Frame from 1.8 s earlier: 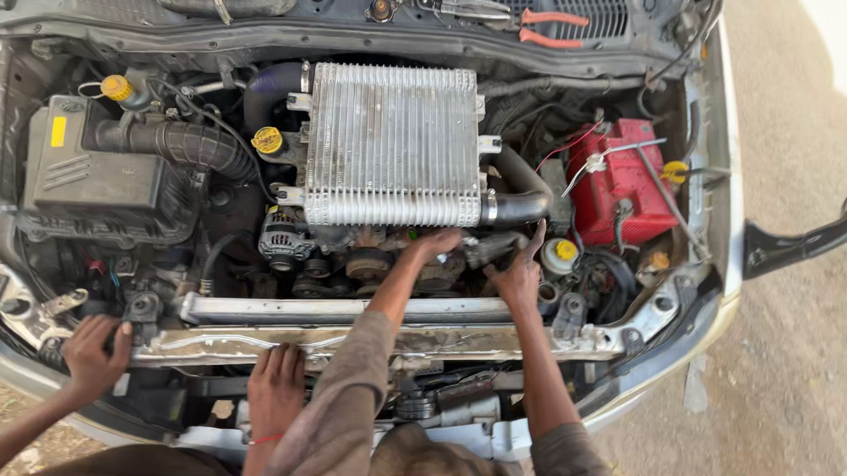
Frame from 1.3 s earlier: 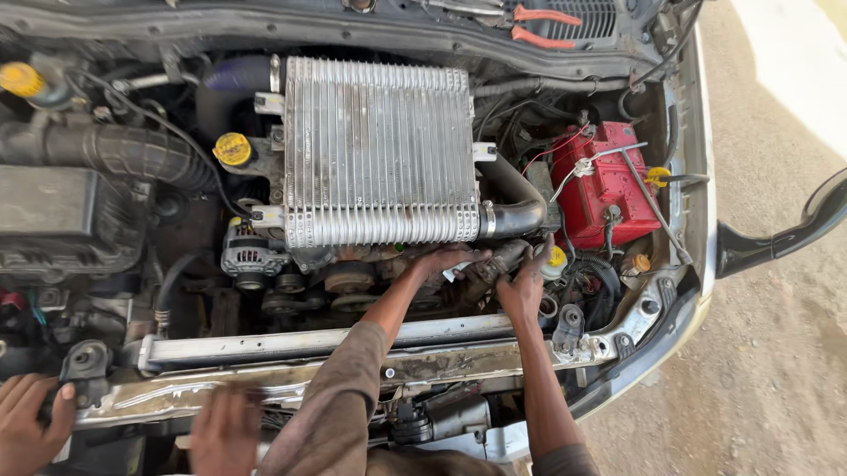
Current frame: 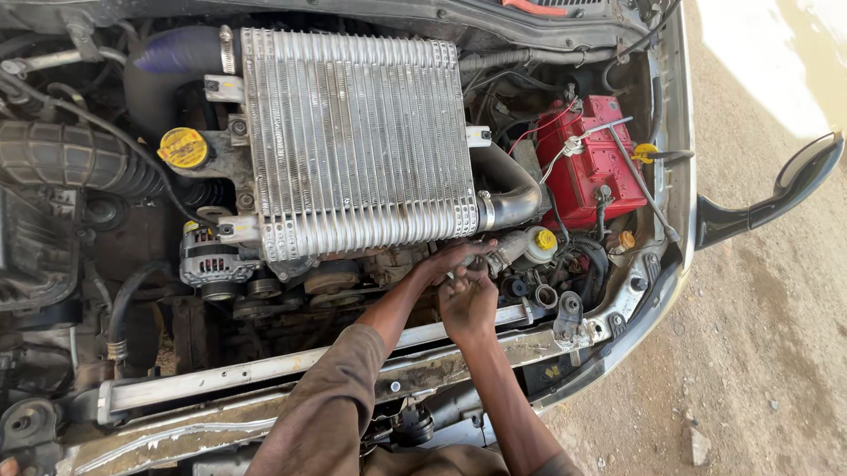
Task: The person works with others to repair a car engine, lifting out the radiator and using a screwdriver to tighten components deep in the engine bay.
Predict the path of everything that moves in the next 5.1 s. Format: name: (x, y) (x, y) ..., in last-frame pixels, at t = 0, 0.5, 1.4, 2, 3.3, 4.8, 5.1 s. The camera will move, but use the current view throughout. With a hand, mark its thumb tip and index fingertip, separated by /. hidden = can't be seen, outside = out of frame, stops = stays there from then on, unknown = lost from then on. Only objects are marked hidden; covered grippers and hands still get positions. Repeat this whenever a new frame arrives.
small crumpled silver sealant tube: (457, 271) (465, 253) (474, 240) (486, 237) (463, 240) (454, 233) (453, 237)
left hand: (494, 245)/(482, 270) (494, 254)/(479, 258) (483, 245)/(479, 237) (482, 244)/(488, 235) (461, 249)/(460, 235) (456, 242)/(455, 243) (472, 229)/(455, 224)
right hand: (467, 270)/(472, 267) (507, 263)/(514, 235) (492, 258)/(509, 230) (500, 255)/(520, 231) (493, 266)/(503, 237) (493, 261)/(497, 247) (498, 254)/(516, 235)

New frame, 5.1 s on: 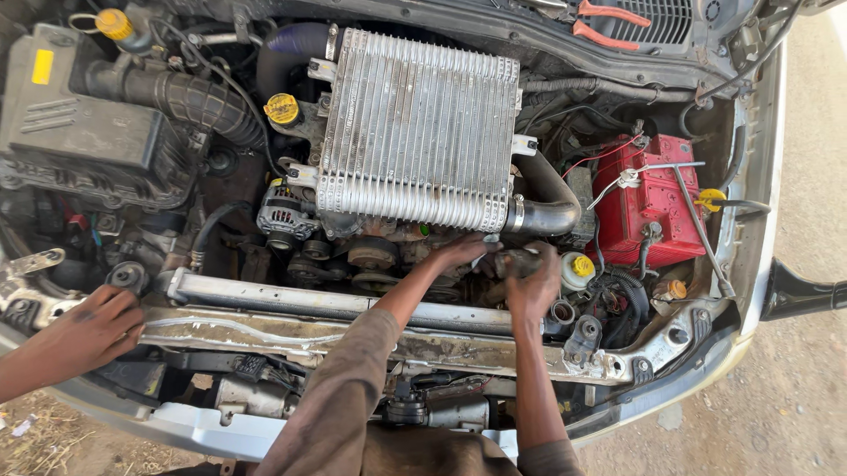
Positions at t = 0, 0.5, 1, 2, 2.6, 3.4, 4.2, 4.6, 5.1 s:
curved dark rubber hose: (513, 263) (492, 257) (493, 276) (501, 278) (505, 266) (522, 258) (521, 259) (520, 258) (531, 266)
small crumpled silver sealant tube: (484, 249) (510, 258) hidden hidden (530, 259) (532, 256) hidden hidden hidden
left hand: (503, 244)/(490, 239) (516, 249)/(519, 258) (536, 259)/(537, 269) (544, 252)/(535, 259) (534, 248)/(532, 263) (534, 250)/(539, 255) (533, 255)/(536, 258) (529, 263)/(531, 267) (524, 263)/(525, 277)
right hand: (512, 259)/(533, 244) (499, 272)/(492, 245) (517, 290)/(503, 280) (508, 296)/(513, 282) (474, 296)/(495, 300) (487, 292)/(500, 299) (474, 284)/(491, 279) (466, 267)/(472, 270) (479, 290)/(489, 303)

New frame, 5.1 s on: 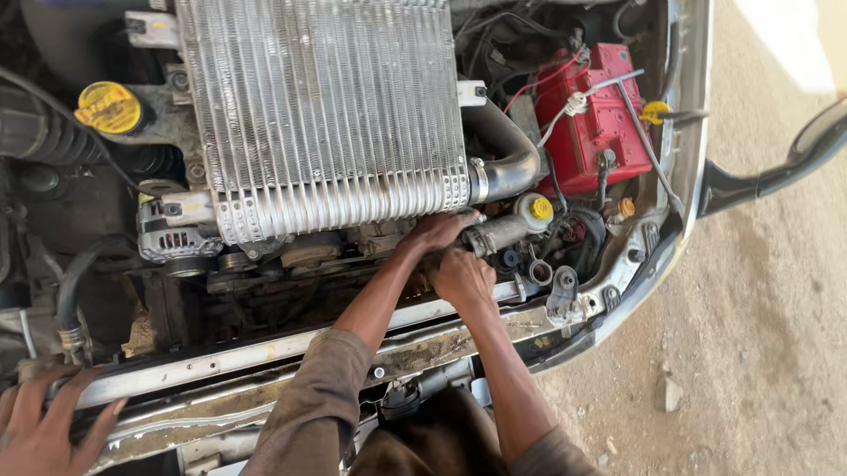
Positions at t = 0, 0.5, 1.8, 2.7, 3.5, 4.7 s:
curved dark rubber hose: (492, 235) (492, 226) (492, 258) stops
small crumpled silver sealant tube: hidden (459, 211) (555, 338) outside outside (568, 414)
left hand: (471, 216)/(472, 226) (464, 203)/(458, 197) (422, 226)/(414, 224) outside outside (337, 456)/(335, 411)
right hand: (437, 267)/(450, 277) (445, 233)/(444, 244) (556, 355)/(546, 338) outside/(614, 462) outside (546, 436)/(557, 411)

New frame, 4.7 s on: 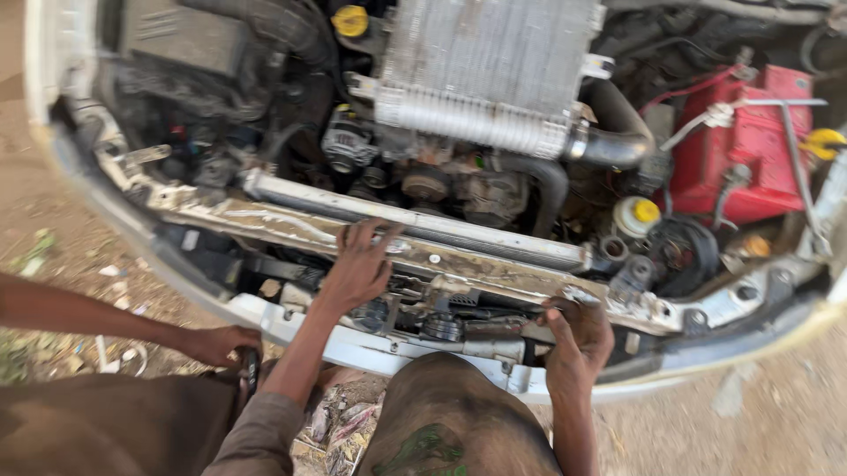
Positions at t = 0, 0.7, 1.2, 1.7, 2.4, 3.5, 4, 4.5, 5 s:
curved dark rubber hose: (549, 175) (549, 175) (562, 176) (584, 182) (578, 178) (574, 187) (595, 174) (605, 178) (608, 181)
small crumpled silver sealant tube: (577, 296) (593, 312) (587, 311) (570, 284) (526, 206) hidden hidden hidden hidden
left hand: (388, 262)/(399, 226) (505, 179)/(503, 137) (519, 176)/(500, 147) (557, 195)/(526, 184) (562, 180)/(538, 157) (555, 186)/(532, 165) (573, 173)/(548, 155) (573, 184)/(546, 165) (571, 185)/(553, 158)
right hand: (550, 310)/(567, 290) (562, 328)/(573, 315) (561, 330)/(571, 314) (547, 301)/(552, 289) (520, 203)/(504, 191) (499, 198)/(494, 197) (505, 205)/(499, 209) (537, 202)/(530, 207) (538, 206)/(531, 208)

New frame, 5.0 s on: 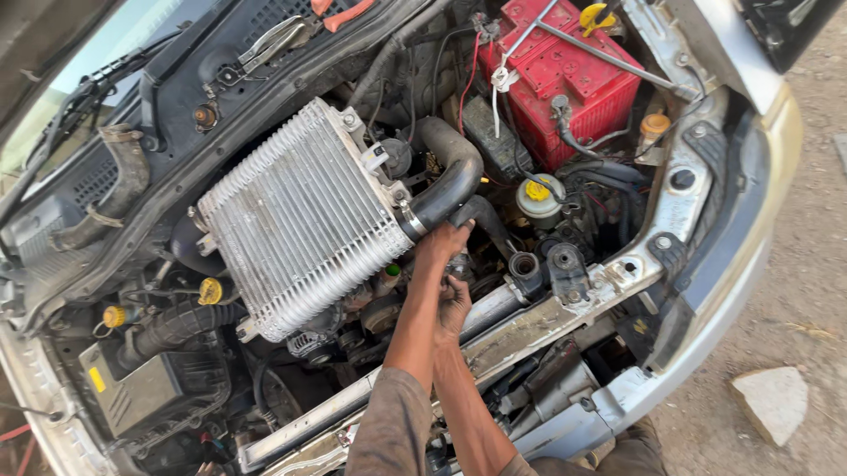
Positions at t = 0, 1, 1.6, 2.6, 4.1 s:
curved dark rubber hose: (476, 209) (461, 217) (463, 225) (475, 223) (436, 241)
left hand: (473, 221)/(446, 211) (465, 221)/(446, 220) (464, 234)/(445, 229) (464, 241)/(442, 227) (369, 347)/(354, 338)
right hand: (452, 277)/(449, 285) (464, 244)/(467, 255) (426, 288)/(433, 290) (406, 344)/(415, 325) (422, 267)/(423, 227)

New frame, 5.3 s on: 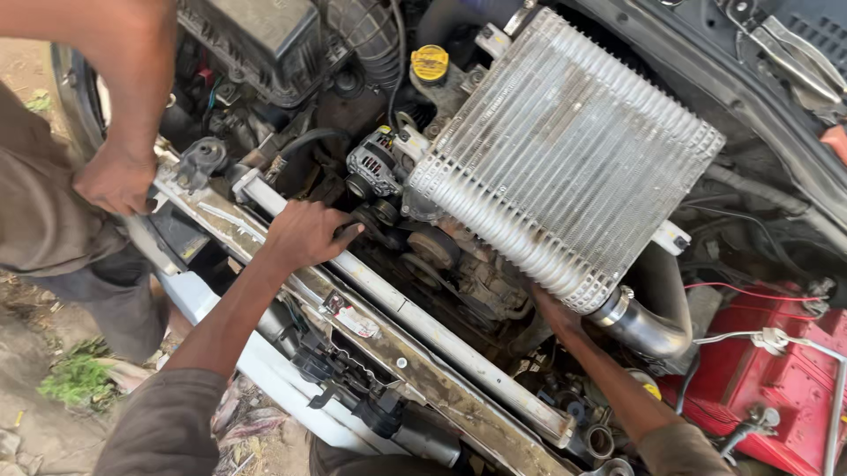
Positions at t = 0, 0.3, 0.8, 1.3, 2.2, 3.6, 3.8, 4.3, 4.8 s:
curved dark rubber hose: (536, 297) (544, 308) (526, 315) (526, 325) (524, 328) (541, 324) (547, 333) (546, 345) (546, 325)
left hand: (360, 229)/(345, 225) (360, 229)/(338, 234) (354, 231)/(332, 243) (362, 228)/(333, 244) (358, 234)/(337, 246) (346, 245)/(335, 236) (336, 254)/(324, 248) (344, 246)/(341, 231) (342, 251)/(338, 237)
right hand: (553, 271)/(544, 258) (534, 298)/(560, 267) (526, 298)/(543, 269) (528, 299)/(538, 277) (535, 299)/(527, 280) (545, 294)/(553, 310) (555, 288)/(556, 303) (578, 306)/(576, 317) (562, 292)/(557, 301)

